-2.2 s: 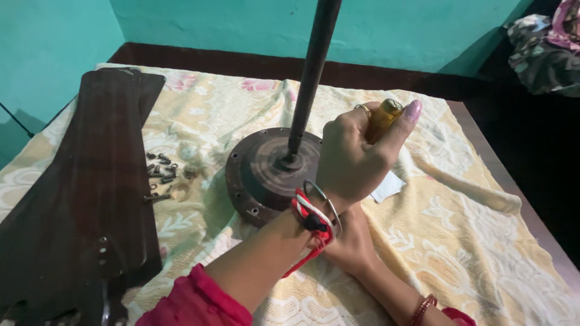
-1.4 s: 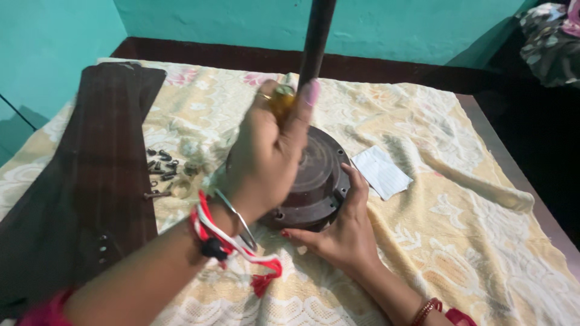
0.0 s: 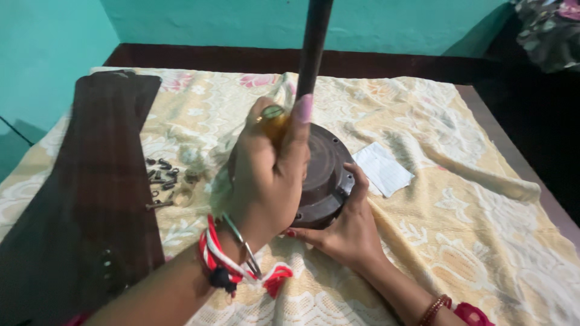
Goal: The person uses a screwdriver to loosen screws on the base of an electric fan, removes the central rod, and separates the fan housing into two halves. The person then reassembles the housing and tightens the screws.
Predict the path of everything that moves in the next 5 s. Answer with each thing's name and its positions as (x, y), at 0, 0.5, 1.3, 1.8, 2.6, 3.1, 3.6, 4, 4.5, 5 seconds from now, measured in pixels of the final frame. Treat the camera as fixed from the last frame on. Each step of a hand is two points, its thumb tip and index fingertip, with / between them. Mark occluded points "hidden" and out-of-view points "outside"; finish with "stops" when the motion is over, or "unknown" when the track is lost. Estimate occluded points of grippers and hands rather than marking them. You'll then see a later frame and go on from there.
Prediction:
yellow-handled screwdriver: (275, 129) (336, 135) (368, 111) (299, 115) (356, 138) (370, 71) (257, 112) (345, 101) (350, 110) (330, 109)
dark brown fan motor housing with rod: (308, 174) (280, 168) (285, 173) (297, 179) (278, 176) (285, 181) (298, 183) (287, 175) (286, 177) (277, 174)
left hand: (306, 113)/(301, 153) (369, 128)/(354, 141) (401, 95)/(380, 127) (324, 98)/(317, 127) (392, 131)/(365, 161) (421, 43)/(388, 96) (280, 83)/(284, 128) (376, 76)/(364, 126) (388, 82)/(376, 124) (363, 96)/(348, 128)
right hand: (290, 232)/(351, 163) (305, 231)/(372, 147) (310, 232)/(330, 176) (310, 243)/(360, 154) (306, 241)/(332, 168) (307, 246)/(356, 168) (299, 242)/(361, 159) (306, 236)/(349, 161) (306, 234)/(336, 168) (297, 234)/(355, 156)

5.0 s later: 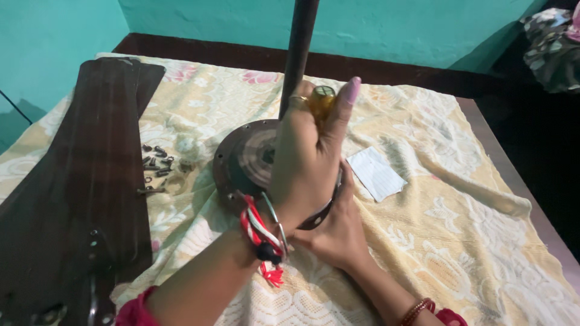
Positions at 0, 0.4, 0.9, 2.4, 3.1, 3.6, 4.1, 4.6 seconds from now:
yellow-handled screwdriver: (321, 109) (240, 184) (223, 214) (391, 160) (374, 161) (339, 169) (344, 167) (311, 155)
dark brown fan motor housing with rod: (269, 170) (282, 172) (281, 171) (282, 174) (273, 178) (274, 168) (278, 169) (273, 171)
left hand: (352, 97)/(337, 129) (175, 111)/(217, 137) (181, 166)/(188, 169) (202, 159)/(225, 155) (283, 238)/(264, 177) (288, 224)/(222, 152) (293, 229)/(206, 149) (290, 228)/(208, 150)
right hand: (283, 231)/(347, 159) (286, 234)/(343, 158) (293, 232)/(341, 160) (434, 146)/(378, 184) (408, 149)/(367, 183) (365, 162)/(329, 192) (374, 163)/(332, 191) (333, 149)/(301, 179)

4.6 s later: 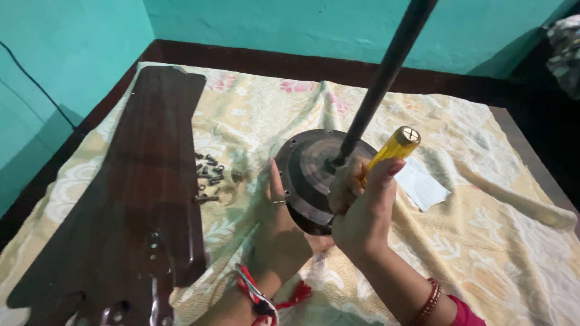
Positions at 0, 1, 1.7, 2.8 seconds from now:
yellow-handled screwdriver: (376, 167) (361, 285) hidden hidden
left hand: (342, 236)/(261, 159) (331, 238)/(263, 155) (338, 235)/(267, 148) (300, 210)/(283, 172)
right hand: (405, 162)/(361, 189) (365, 303)/(372, 268) (337, 233)/(390, 169) (376, 212)/(379, 174)

